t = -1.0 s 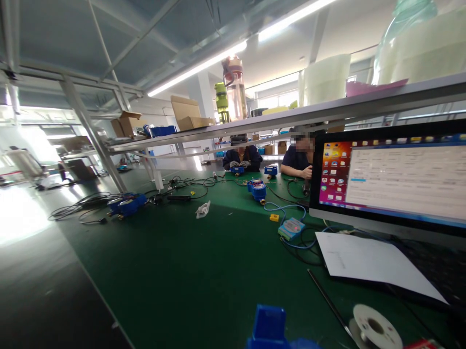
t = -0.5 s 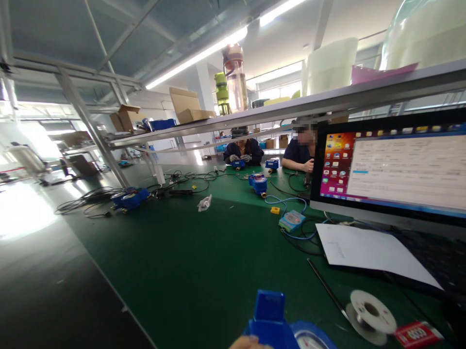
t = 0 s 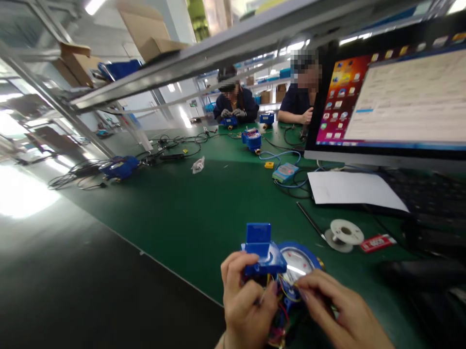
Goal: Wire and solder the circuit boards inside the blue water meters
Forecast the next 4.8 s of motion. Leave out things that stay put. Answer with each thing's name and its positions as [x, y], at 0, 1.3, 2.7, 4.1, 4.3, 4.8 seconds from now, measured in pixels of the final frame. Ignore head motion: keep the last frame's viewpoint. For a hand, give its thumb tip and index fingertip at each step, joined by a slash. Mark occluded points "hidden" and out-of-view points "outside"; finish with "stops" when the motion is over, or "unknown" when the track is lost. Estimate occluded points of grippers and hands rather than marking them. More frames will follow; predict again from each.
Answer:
blue water meter with open cover and wires: [284, 271] [283, 277] [280, 273] [276, 278] [275, 279] [271, 278]
left hand: [265, 280]/[265, 309] [257, 282]/[260, 296] [261, 295]/[274, 301] [249, 254]/[247, 255] [246, 252]/[244, 254] [228, 248]/[231, 245]
right hand: [302, 295]/[295, 299] [292, 305]/[285, 313] [269, 294]/[273, 301] [278, 295]/[278, 284] [272, 289]/[273, 284] [290, 252]/[288, 265]

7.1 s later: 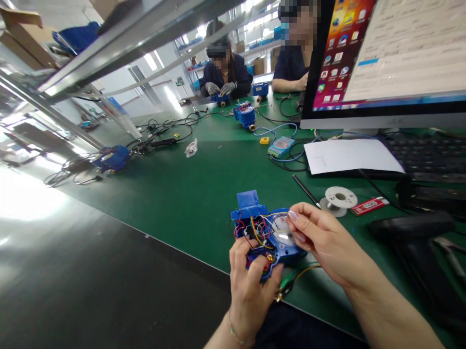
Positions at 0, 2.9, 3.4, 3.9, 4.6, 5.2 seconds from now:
blue water meter with open cover and wires: [271, 238] [278, 221] [275, 218] [275, 223] stops
pliers with green and grey handles: hidden outside [382, 237] [320, 225] [296, 219] [295, 217]
left hand: [272, 263]/[270, 263] [259, 210]/[259, 211] [261, 209]/[267, 215] [258, 213]/[262, 218] stops

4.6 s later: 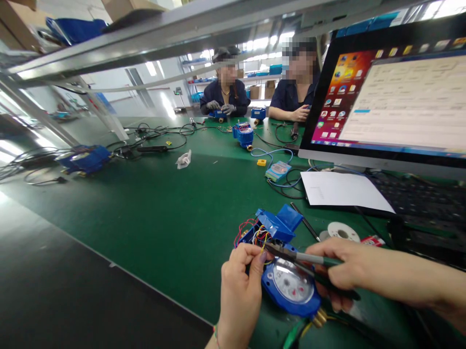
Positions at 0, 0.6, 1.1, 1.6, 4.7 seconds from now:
pliers with green and grey handles: [304, 262] [303, 259] [304, 261] [307, 286] [318, 337]
left hand: [261, 251]/[266, 259] [261, 251]/[266, 259] [259, 251]/[265, 259] [266, 268]/[273, 273] [269, 260]/[280, 307]
right hand: [334, 288]/[312, 286] [331, 286]/[313, 287] [335, 290]/[311, 285] [334, 324]/[306, 276] outside

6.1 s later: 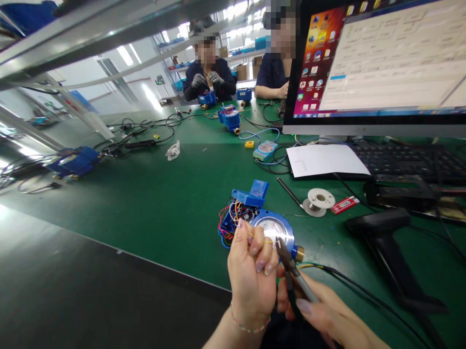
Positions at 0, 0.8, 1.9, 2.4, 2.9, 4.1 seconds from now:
pliers with green and grey handles: [293, 273] [294, 274] [288, 221] hidden hidden [288, 209]
left hand: [243, 221]/[249, 244] [245, 221]/[250, 245] [218, 221]/[220, 224] [240, 199]/[244, 201] [260, 197]/[263, 202] [261, 203]/[262, 205]
right hand: [297, 296]/[267, 281] [297, 294]/[282, 296] [284, 230]/[273, 214] unknown

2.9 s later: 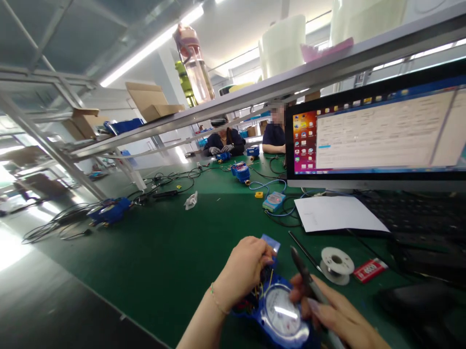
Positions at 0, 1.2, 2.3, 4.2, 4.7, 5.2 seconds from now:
blue water meter with open cover and wires: [273, 303] [276, 299] [277, 295] [283, 301] [282, 300] [276, 304]
pliers with green and grey handles: hidden [298, 274] [370, 234] hidden [319, 268] [346, 322]
left hand: [267, 259]/[270, 265] [271, 265]/[270, 267] [268, 261]/[269, 264] [268, 263]/[268, 264] [268, 261]/[267, 262] [214, 257]/[220, 255]

